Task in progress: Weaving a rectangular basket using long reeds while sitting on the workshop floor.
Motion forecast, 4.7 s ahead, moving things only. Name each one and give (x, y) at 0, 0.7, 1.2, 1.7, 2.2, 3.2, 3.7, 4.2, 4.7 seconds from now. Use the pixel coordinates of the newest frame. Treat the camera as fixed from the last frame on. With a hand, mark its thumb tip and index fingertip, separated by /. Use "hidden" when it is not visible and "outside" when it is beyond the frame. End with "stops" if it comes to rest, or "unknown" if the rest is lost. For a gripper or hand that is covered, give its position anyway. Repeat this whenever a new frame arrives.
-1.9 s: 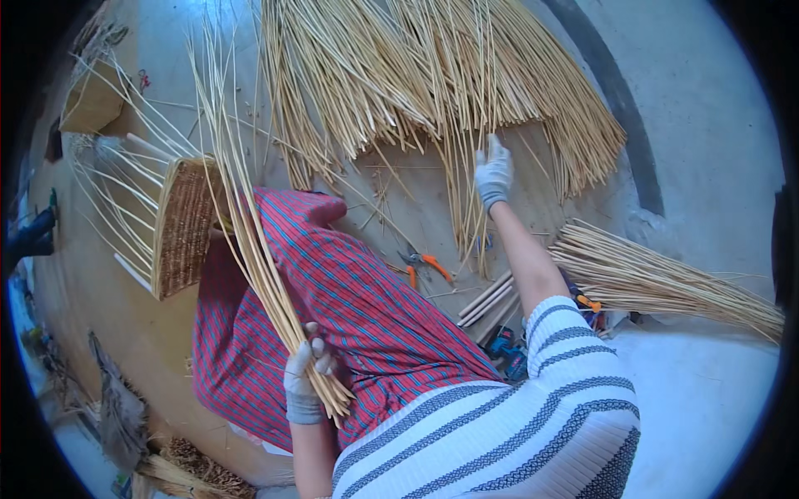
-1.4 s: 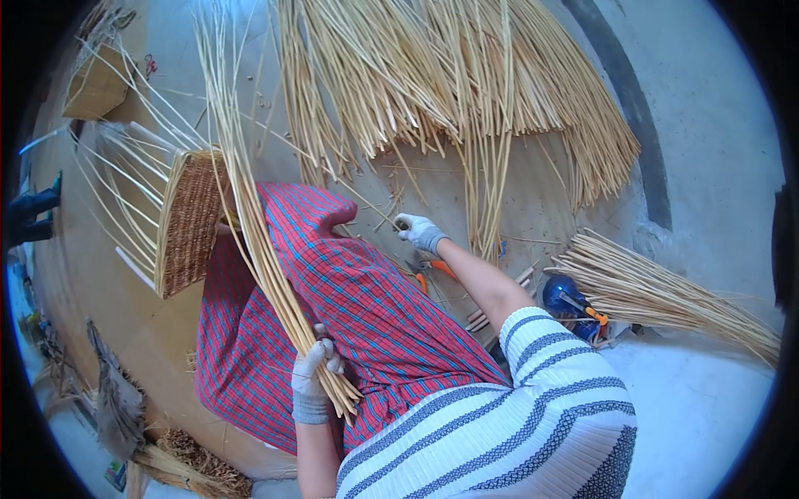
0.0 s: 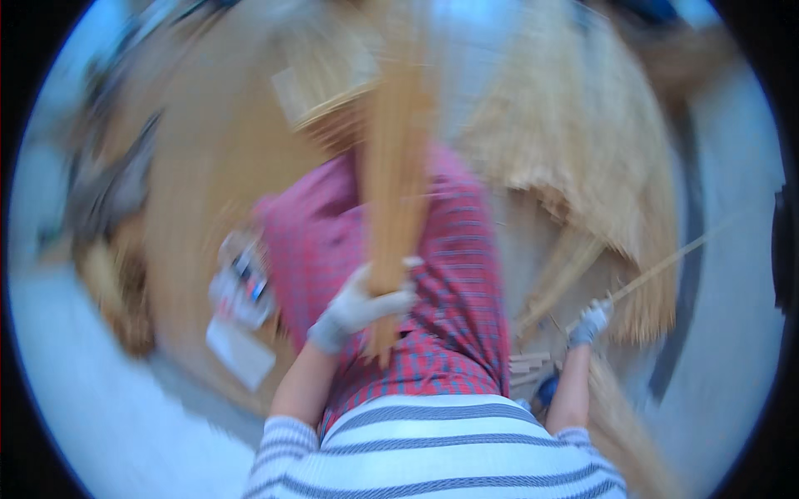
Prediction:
bundle of long reeds: (397, 175) (335, 177) (338, 165) (343, 170) (342, 172) (327, 182) (338, 169) (330, 174) (332, 173)
left hand: (411, 300)/(414, 261) (372, 296)/(376, 265) (386, 289)/(381, 268) (387, 286)/(383, 274) (391, 284)/(385, 274) (374, 289)/(371, 281) (382, 281)/(382, 276) stops
right hand: (607, 300)/(606, 291) (491, 227)/(491, 220) (442, 142)/(448, 133) (492, 175)/(497, 174) (467, 156)/(474, 158) (441, 160)/(454, 162) (432, 176)/(431, 175) (464, 175)/(482, 172) (460, 177)/(477, 172)

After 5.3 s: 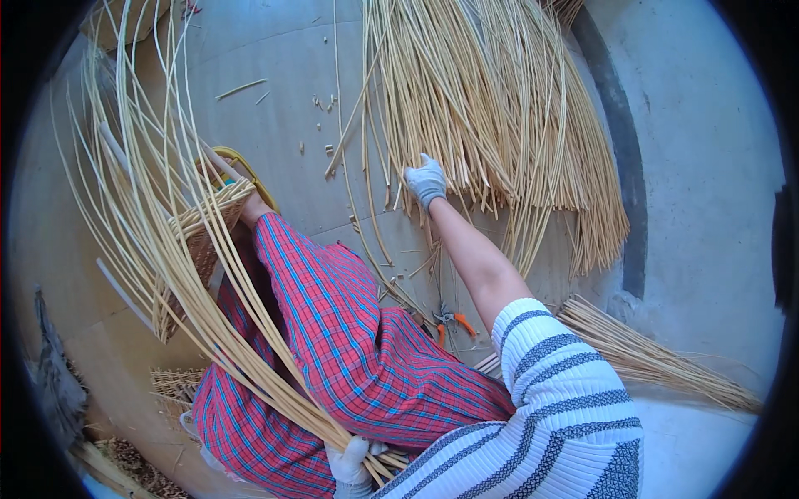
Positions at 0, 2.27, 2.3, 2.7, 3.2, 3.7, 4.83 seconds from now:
bundle of long reeds: (225, 334) (426, 421) (433, 400) (463, 405) (470, 406) (423, 431) (423, 431)
unfinished rectangular basket with upright stakes: (196, 249) (196, 249) (196, 249) (191, 256) (141, 281) (313, 370) (301, 372)
left hand: (358, 436)/(345, 415) outside/(323, 488) outside/(316, 485) (181, 345)/(143, 314) (135, 326)/(104, 295) (352, 438)/(348, 428) (342, 413)/(331, 405)
right hand: (405, 168)/(423, 155) (369, 481)/(358, 469) (372, 457)/(367, 439) (393, 469)/(393, 451) (397, 462)/(380, 448) (416, 414)/(409, 405) (308, 381)/(295, 379)

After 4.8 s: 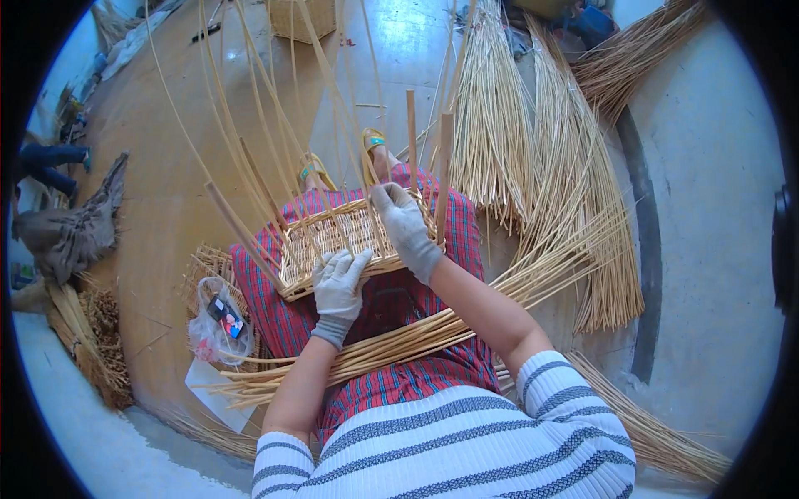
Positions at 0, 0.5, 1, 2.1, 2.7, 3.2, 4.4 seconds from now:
bundle of long reeds: (431, 332) (431, 332) (431, 332) (431, 332) (431, 332) (408, 336) (436, 326)
left hand: (366, 279)/(368, 253) (404, 271)/(388, 250) (397, 270)/(388, 252) (232, 274)/(272, 252) (248, 235)/(268, 244) (256, 249)/(244, 238) (409, 240)/(407, 236)
right hand: (380, 189)/(370, 196) (393, 212)/(382, 223) (394, 252)/(396, 224) (412, 187)/(410, 189) (417, 228)/(443, 198) (392, 334)/(395, 325) (496, 216)/(495, 213)

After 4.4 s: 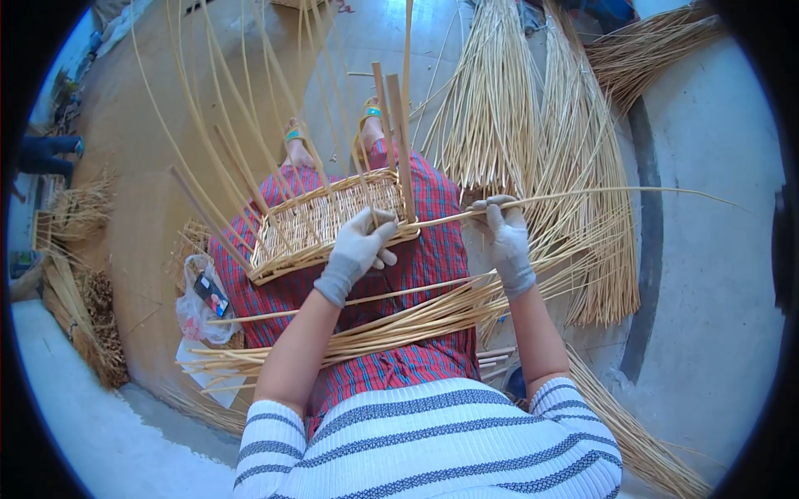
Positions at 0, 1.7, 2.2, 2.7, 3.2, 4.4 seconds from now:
unfinished rectangular basket with upright stakes: (331, 225) (328, 229) (333, 220) (354, 213) (335, 227) (336, 221)
single long reed: (549, 196) (316, 312) (230, 267) (432, 57) (372, 75) (372, 75)
single long reed: (375, 297) (375, 297) (375, 297) (375, 297) (368, 281) (525, 197)
left hand: (393, 224)/(393, 218) (363, 228)/(353, 205) (330, 207)/(334, 214) (417, 106)/(402, 89) (324, 295)/(318, 290) (336, 236)/(319, 211)
right hand: (492, 205)/(491, 201) (376, 189)/(383, 182) (382, 224)/(401, 198) (388, 193)/(398, 185) (403, 210)/(417, 194) (468, 209)/(469, 211)

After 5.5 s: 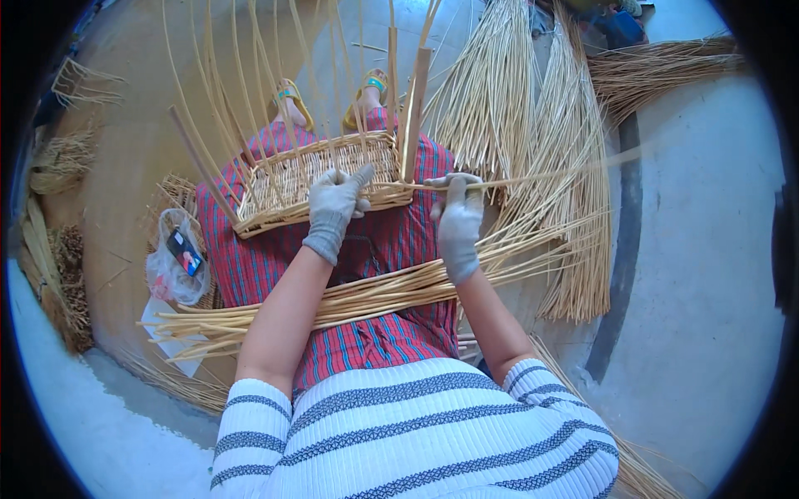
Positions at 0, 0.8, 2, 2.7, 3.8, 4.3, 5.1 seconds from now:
unfinished rectangular basket with upright stakes: (322, 182) (321, 181) (324, 180) (322, 178) (337, 189) (346, 192) (328, 176)
small blue and white tape measure: hidden hidden hidden hidden hidden (455, 291) (511, 307)
single long reed: (499, 183) (486, 168) (486, 168) (518, 178) (487, 121) stops
single long reed: hidden (443, 213) (531, 186) (513, 180) (521, 169) stops
left hand: (368, 165)/(359, 179) (322, 246)/(317, 235) (331, 191)/(334, 191) (342, 185)/(337, 193) (375, 168)/(368, 172) (356, 261)/(360, 242) (326, 223)/(328, 196)
right hand: (461, 177)/(451, 177) (393, 225)/(390, 207) (449, 174)/(454, 170) (455, 174)/(430, 184) (475, 288)/(461, 275) (465, 293)/(465, 298) (470, 287)/(472, 290)

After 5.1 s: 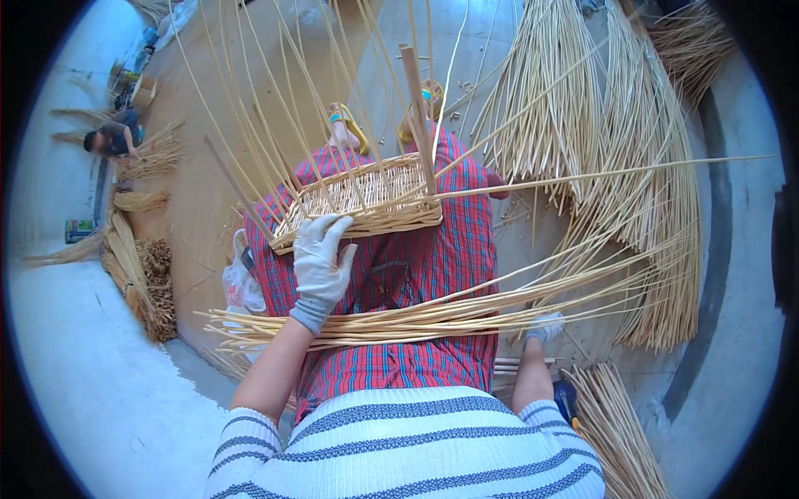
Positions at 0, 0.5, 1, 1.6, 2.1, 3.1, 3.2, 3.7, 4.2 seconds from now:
small blue and white tape measure: (582, 335) (628, 355) (367, 278) (381, 136) (306, 123) (386, 58) (386, 60) (402, 60) hidden
left hand: (355, 248)/(351, 223) (418, 307)/(424, 292) (344, 286)/(341, 279) (294, 251)/(296, 231) (236, 183)/(215, 155) (216, 159)/(225, 145) (214, 161)/(222, 146) (221, 150)/(227, 137) (330, 195)/(305, 165)
right hand: (547, 307)/(549, 311) (636, 348)/(631, 339) (381, 282)/(374, 249) (407, 96)/(405, 114) (341, 114)/(357, 116) (423, 64)/(401, 56) (415, 63)/(390, 53) (428, 61)/(402, 51) (405, 304)/(382, 267)

